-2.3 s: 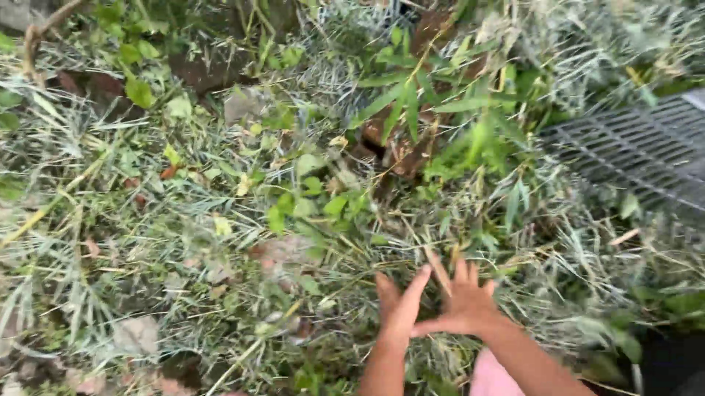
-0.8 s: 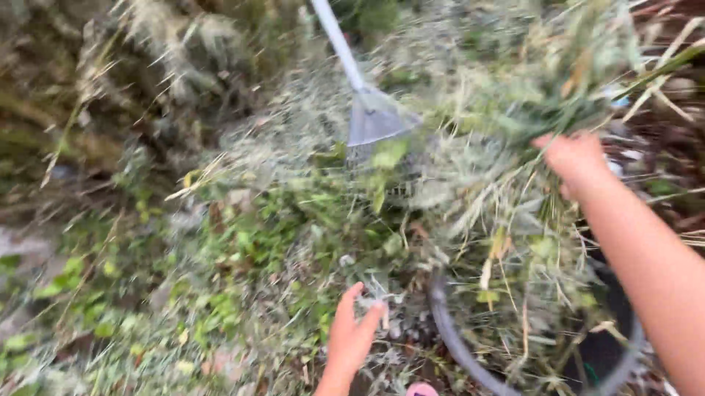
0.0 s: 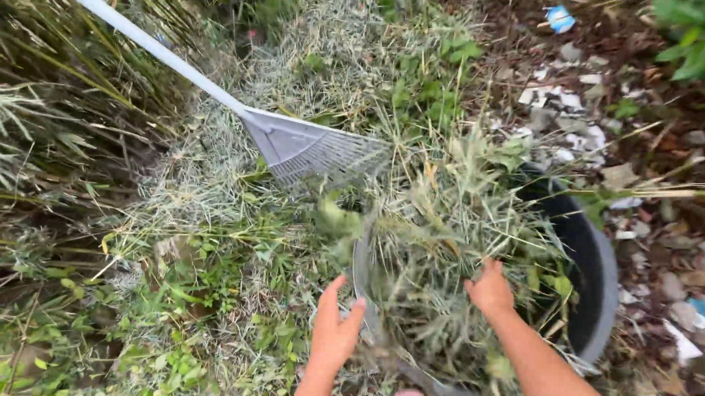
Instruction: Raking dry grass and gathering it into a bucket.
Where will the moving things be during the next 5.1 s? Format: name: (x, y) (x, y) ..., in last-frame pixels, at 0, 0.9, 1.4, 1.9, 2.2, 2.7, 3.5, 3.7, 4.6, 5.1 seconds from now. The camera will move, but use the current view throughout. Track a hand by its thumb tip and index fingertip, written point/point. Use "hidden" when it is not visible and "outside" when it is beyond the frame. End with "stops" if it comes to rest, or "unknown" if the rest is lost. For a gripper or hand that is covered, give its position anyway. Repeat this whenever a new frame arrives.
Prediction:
grey plastic rake: (237, 108) (237, 108) (237, 108) outside outside outside outside outside stops
bunch of dry grass clippings: (457, 259) (455, 200) hidden hidden hidden hidden hidden hidden hidden hidden
left hand: (361, 301)/(341, 277) (209, 214)/(173, 201) (5, 156)/outside outside unknown
right hand: (467, 283)/(489, 261) (457, 219)/(522, 191) (143, 49)/outside outside unknown

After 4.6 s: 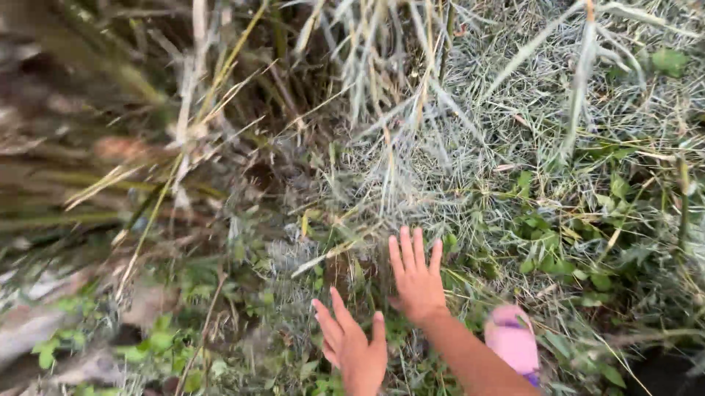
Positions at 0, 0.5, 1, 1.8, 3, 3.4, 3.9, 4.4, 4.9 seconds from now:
bunch of dry grass clippings: (380, 225) (380, 225) (418, 219) (389, 247) (423, 288) (444, 301) (653, 366) outside outside
left hand: (378, 317)/(329, 289) (389, 246)/(355, 222) (450, 254)/(432, 197) (395, 280)/(396, 266) (389, 328)/(387, 316) (402, 338)/(403, 313) outside/(570, 368) outside outside
right hand: (391, 301)/(395, 235) (408, 223)/(383, 168) (438, 249)/(437, 235) (425, 276)/(420, 265) (407, 330)/(406, 320) (427, 343)/(424, 323) outside outside outside

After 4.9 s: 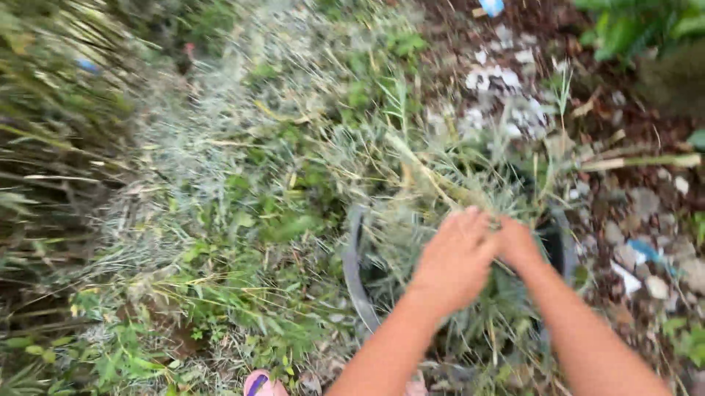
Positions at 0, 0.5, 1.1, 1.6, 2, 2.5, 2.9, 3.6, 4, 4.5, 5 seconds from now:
black plastic bucket: (460, 270) (460, 270) (460, 270) (460, 270) (460, 270) (460, 270) (460, 270) (460, 270) (460, 270) (428, 280) (503, 307)
bunch of dry grass clippings: (468, 209) (441, 226) (436, 223) (436, 223) hidden hidden hidden hidden hidden hidden hidden
small handful of grass stalks: hidden hidden hidden hidden (330, 147) (335, 155) (359, 175) (334, 180) (383, 167) (367, 165) hidden
left hand: (475, 260)/(491, 231) (383, 275)/(380, 245) (206, 274)/(198, 244) (164, 259)/(163, 234) (227, 184)/(225, 171) (260, 189)/(258, 185) (259, 180)/(257, 177) (331, 185)/(306, 181) (376, 191)/(375, 168) (368, 189)/(369, 176) (417, 191)/(421, 185)
right hand: (479, 239)/(491, 228) (451, 269)/(469, 255) (477, 292)/(478, 250) (290, 194)/(310, 163) (298, 180)/(329, 141) (300, 174)/(342, 151) (348, 173)/(358, 182) (310, 219)/(331, 194) (491, 339)/(518, 355) (431, 361)/(428, 391) outside

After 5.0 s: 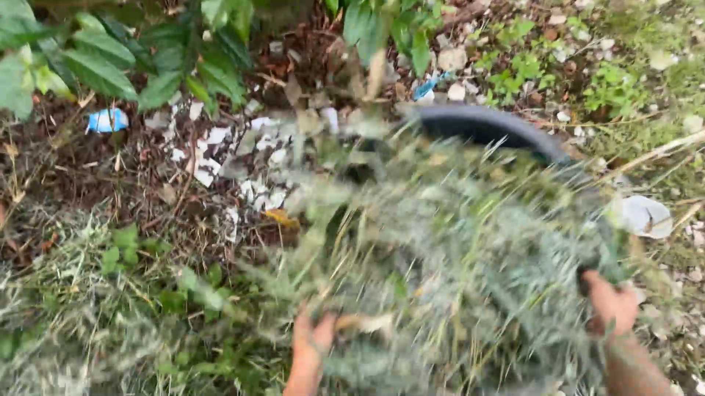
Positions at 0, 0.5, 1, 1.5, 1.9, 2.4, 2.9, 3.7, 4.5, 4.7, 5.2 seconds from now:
black plastic bucket: (468, 253) (460, 236) stops
bunch of long leafy stalks: hidden hidden outside outside outside (322, 286) (457, 185) (434, 235) hidden hidden hidden
left hand: (330, 310)/(322, 299) (312, 327)/(306, 316) outside outside outside outside (379, 315)/(313, 267) (287, 304)/(285, 294) outside outside outside
right hand: (583, 270)/(593, 280) (547, 252)/(587, 253) outside/(260, 353) outside (286, 384)/(293, 360) (403, 193)/(406, 196) (579, 159)/(562, 181) (502, 189)/(565, 184) (186, 312)/(186, 251) outside/(131, 340) (94, 369)/(118, 300)

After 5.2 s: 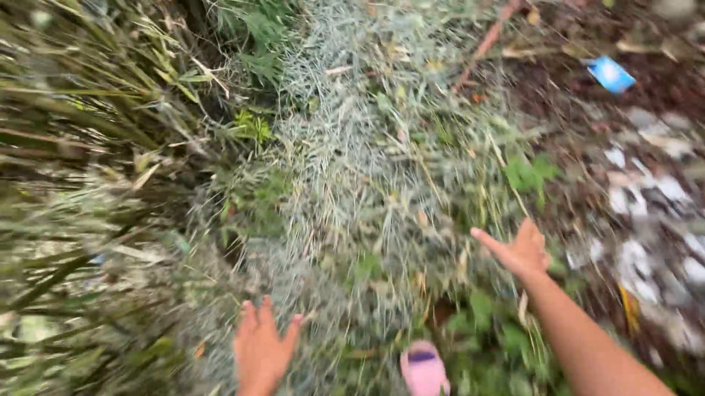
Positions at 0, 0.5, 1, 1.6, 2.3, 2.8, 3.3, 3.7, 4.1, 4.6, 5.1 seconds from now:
large bundle of dry grass and stalks: (386, 242) (386, 242) (377, 234) (380, 241) outside hidden hidden hidden hidden outside hidden
left hand: (298, 317)/(263, 296) (290, 254)/(259, 263) (382, 244)/(374, 250) (403, 283)/(404, 282) outside unknown
right hand: (475, 235)/(529, 216) (467, 204)/(511, 197) (405, 256)/(416, 237) (413, 298)/(409, 290) outside unknown

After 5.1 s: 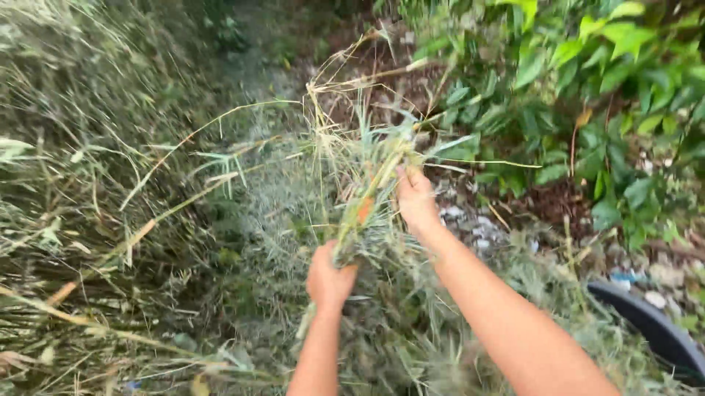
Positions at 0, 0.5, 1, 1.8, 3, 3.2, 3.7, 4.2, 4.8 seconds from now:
large bundle of dry grass and stalks: (363, 204) (450, 172) (420, 172) (351, 184) (665, 298) (669, 363) (599, 375) (585, 362) (550, 379)
left hand: (360, 261)/(336, 242) (434, 235)/(418, 209) (426, 214)/(402, 192) (359, 222)/(317, 209) (582, 325)/(602, 269) (607, 358)/(633, 287) (584, 394)/(589, 343) (563, 378)/(569, 339) (542, 389)/(547, 353)
right hand: (396, 171)/(393, 179) (486, 138)/(474, 131) (456, 296)/(494, 226) (431, 267)/(437, 240) outside outside outside (594, 391)/(614, 362) outside

